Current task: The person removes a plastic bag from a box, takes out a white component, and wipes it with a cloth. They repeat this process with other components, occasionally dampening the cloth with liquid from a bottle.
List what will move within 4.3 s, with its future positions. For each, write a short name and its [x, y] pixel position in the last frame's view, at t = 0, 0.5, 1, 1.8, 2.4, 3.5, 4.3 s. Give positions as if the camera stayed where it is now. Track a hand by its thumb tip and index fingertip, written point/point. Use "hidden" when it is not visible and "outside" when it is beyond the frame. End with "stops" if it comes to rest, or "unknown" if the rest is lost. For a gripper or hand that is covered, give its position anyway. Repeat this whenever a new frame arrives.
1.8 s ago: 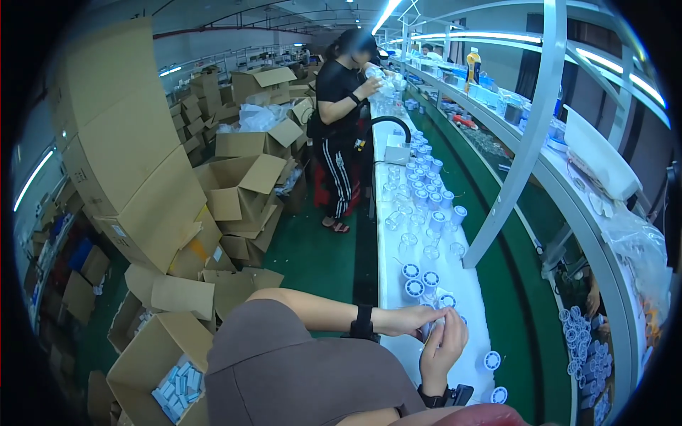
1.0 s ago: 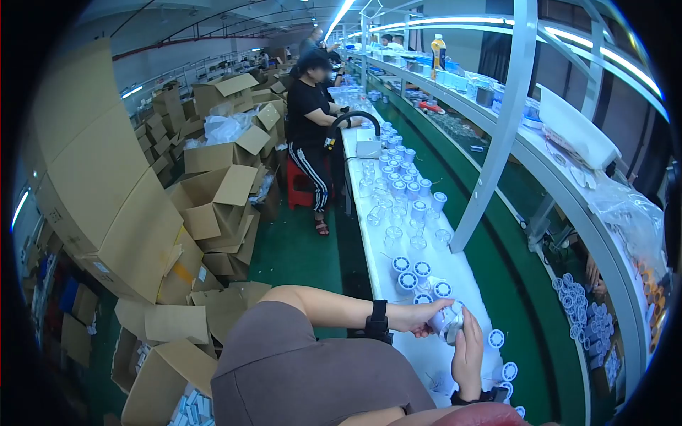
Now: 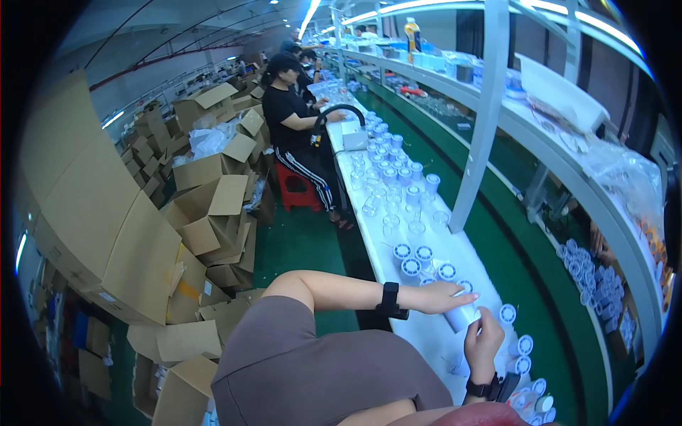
white wiping cloth: [467, 348] [473, 374] [486, 389] [493, 329] [506, 348] [487, 331] [481, 339]
white cylindrical component: [462, 313] [492, 297] [480, 297] stops
white cylindrical component: [506, 314] [506, 314] [506, 314] [478, 336] stops
left hand: [471, 298]/[457, 303] [493, 309]/[503, 291] [476, 312]/[491, 293] [472, 346]/[486, 323] [476, 345]/[487, 323] [488, 317]/[466, 341] [491, 315]/[469, 341]
right hand: [478, 315]/[477, 312] [484, 374]/[471, 369] [490, 391]/[485, 387] [487, 333]/[494, 332] [514, 343]/[516, 344] [475, 345]/[478, 337] [491, 346]/[495, 333]

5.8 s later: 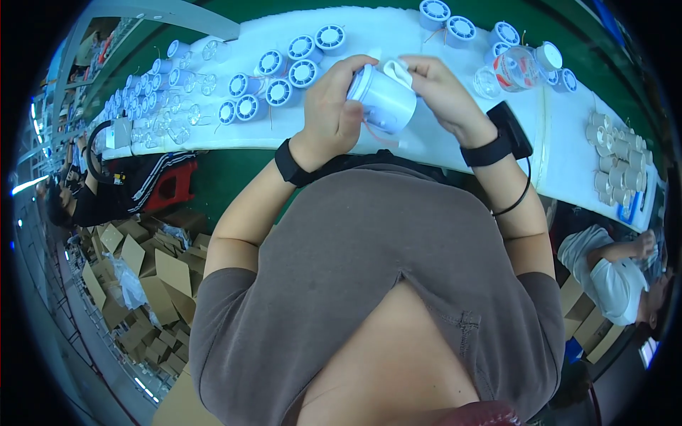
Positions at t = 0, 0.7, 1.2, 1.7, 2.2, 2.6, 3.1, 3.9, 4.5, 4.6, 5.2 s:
white wiping cloth: [399, 72] [482, 125] [458, 120] [472, 125] [410, 95] [407, 86] [394, 74] [390, 42] [387, 48] [407, 67] hidden
white cylindrical component: [382, 99] [324, 62] stops
white cylindrical component: [402, 95] [402, 95] [402, 95] [403, 91] [420, 89] [401, 98] [395, 89] [369, 64] [360, 78] [361, 87] [360, 55]
left hand: [363, 92]/[371, 60] [410, 79]/[405, 48] [519, 253]/[533, 192] [401, 96]/[408, 62] [419, 116]/[419, 75] [415, 114]/[403, 70] [381, 54]/[402, 58] [348, 47]/[364, 64] [336, 74]/[345, 59] [324, 82]/[343, 59] [312, 53]/[352, 43]
right hand: [392, 79]/[380, 80] [493, 125]/[479, 119] [467, 113]/[453, 106] [477, 123]/[463, 114] [418, 95]/[421, 94] [412, 85]/[416, 78] [407, 56]/[402, 46] [387, 42]/[394, 41] [377, 50]/[375, 59] [390, 54]/[370, 78] [384, 69]/[364, 64]

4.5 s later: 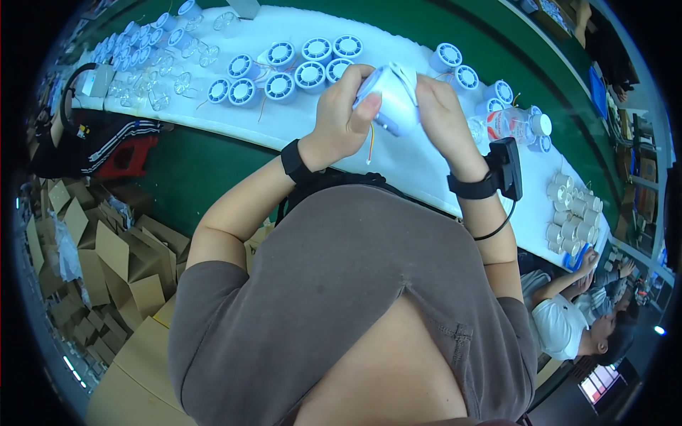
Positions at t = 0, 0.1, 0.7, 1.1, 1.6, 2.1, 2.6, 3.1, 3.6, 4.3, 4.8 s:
white wiping cloth: [406, 80] [419, 103] hidden hidden hidden hidden hidden hidden [398, 112] stops
white cylindrical component: [347, 48] [347, 48] [347, 48] [347, 48] [347, 48] [364, 10] outside outside stops
white cylindrical component: [339, 72] [339, 72] [339, 72] [339, 72] [339, 72] [339, 72] [339, 72] [362, 26] outside outside outside
white cylindrical component: [388, 101] [390, 110] [398, 81] [394, 98] [255, 71] [313, 2] outside outside outside stops
white cylindrical component: [317, 51] [317, 51] [317, 51] [317, 51] [317, 51] [317, 49] [313, 5] outside stops
white cylindrical component: [310, 77] [310, 77] [310, 77] [310, 77] [310, 77] [310, 77] [310, 77] [304, 68] [324, 15] outside outside
left hand: [374, 91]/[375, 78] [366, 95]/[377, 79] [365, 64]/[390, 67] [396, 84]/[385, 76] [263, 59]/[243, 52] outside outside [305, 53]/[323, 9] [288, 110]/[300, 71] [261, 107]/[286, 82] [258, 109]/[279, 90]
right hand: [410, 82]/[400, 88] [419, 89]/[392, 104] [414, 101]/[397, 90] [413, 104]/[399, 99] [379, 86]/[384, 62] [325, 68]/[326, 41] outside [314, 89]/[312, 45] [367, 5]/outside outside [359, 15]/[364, 8]

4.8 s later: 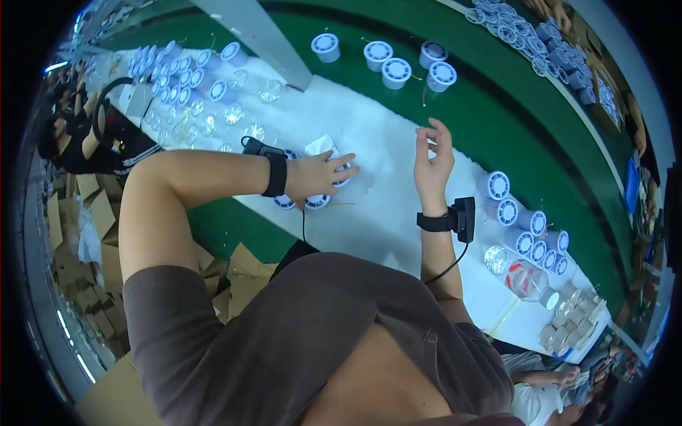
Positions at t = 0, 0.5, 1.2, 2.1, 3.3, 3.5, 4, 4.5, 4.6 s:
white cylindrical component: [317, 198] [419, 87] hidden hidden hidden hidden hidden hidden hidden
white cylindrical component: [340, 174] [403, 56] hidden hidden hidden hidden hidden hidden hidden
left hand: [305, 208]/[328, 190] [419, 106]/[411, 70] [459, 175]/[462, 136] [323, 254]/[319, 235] [356, 250]/[354, 251] [350, 305]/[358, 300] [379, 272]/[366, 266] [373, 275]/[368, 271] [372, 274]/[366, 270]
right hand: [422, 134]/[430, 121] [479, 162]/[484, 150] [432, 269]/[425, 270] [399, 300]/[390, 288] [348, 281]/[338, 282] [334, 272]/[329, 274] [334, 293]/[334, 294] [323, 278]/[320, 277] [317, 274]/[318, 277]

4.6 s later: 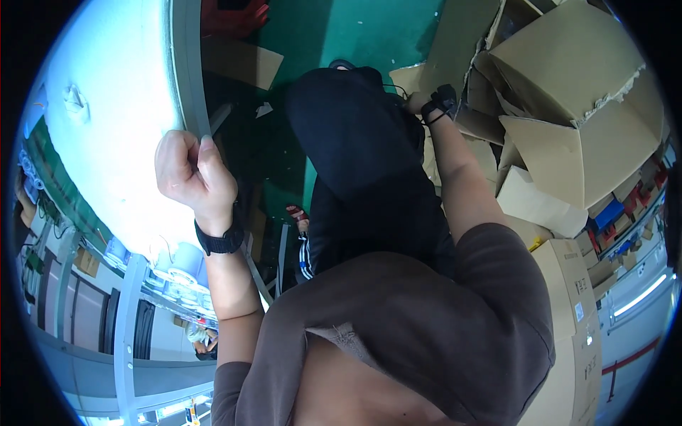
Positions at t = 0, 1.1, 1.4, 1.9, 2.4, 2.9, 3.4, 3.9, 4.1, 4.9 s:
white wiping cloth: [75, 101] [75, 101] [75, 101] [75, 101] [75, 101] [75, 101] [75, 101] [75, 101] [100, 73] hidden
left hand: [203, 134]/[199, 154] [201, 126]/[202, 140] [198, 129]/[200, 142] [203, 121]/[205, 130] [228, 97]/[228, 106] [96, 183]/[125, 165] [155, 405]/[150, 398] [222, 291]/[231, 285] [130, 236]/[135, 220] unknown
right hand: [398, 102]/[409, 96] [431, 90]/[438, 90] [440, 91]/[442, 92] [559, 1]/outside [474, 171]/[479, 160] [589, 68]/[541, 37] [47, 291]/[52, 262] [77, 120]/[78, 106] [106, 78]/[94, 68] unknown

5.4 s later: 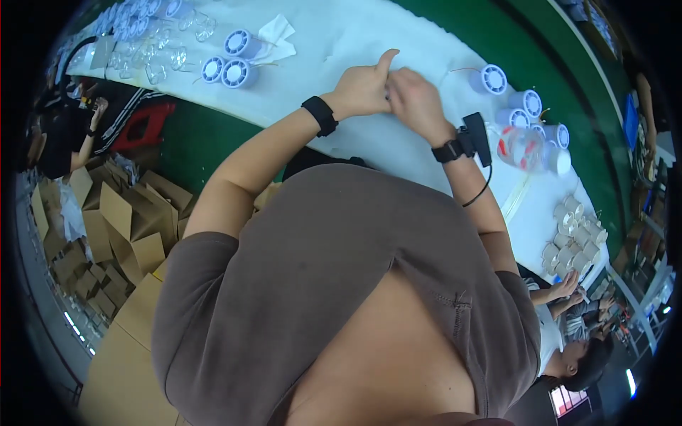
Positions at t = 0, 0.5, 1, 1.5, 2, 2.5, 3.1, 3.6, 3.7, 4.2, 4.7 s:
white wiping cloth: [444, 114] [419, 85] [401, 73] [443, 97] [414, 74] [416, 120] [411, 122] [453, 133] [451, 133] [457, 144] [412, 102]
white cylindrical component: [428, 67] [390, 85] [380, 90] [369, 62] [387, 87] [391, 97] [390, 106] [296, 33] [301, 37] [292, 36] [292, 36]
white cylindrical component: [489, 80] [489, 80] [489, 80] [489, 80] [489, 80] [489, 80] [489, 80] [489, 80] [489, 80] [483, 80] [396, 115]
left hand: [398, 102]/[398, 55] [392, 93]/[391, 61] [373, 79]/[375, 71] [340, 37]/[369, 54] [366, 58]/[393, 90] [389, 81]/[390, 70] [415, 101]/[402, 62] [307, 35]/[297, 12] [316, 35]/[302, 8] [478, 98]/[483, 66] [398, 127]/[398, 101]
right hand: [397, 82]/[396, 76] [426, 78]/[427, 79] [397, 79]/[388, 80] [433, 95]/[417, 92] [415, 77]/[420, 70] [416, 101]/[407, 106] [414, 95]/[399, 104] [462, 123]/[443, 117] [459, 125]/[448, 116] [468, 145]/[465, 140] [408, 108]/[413, 106]

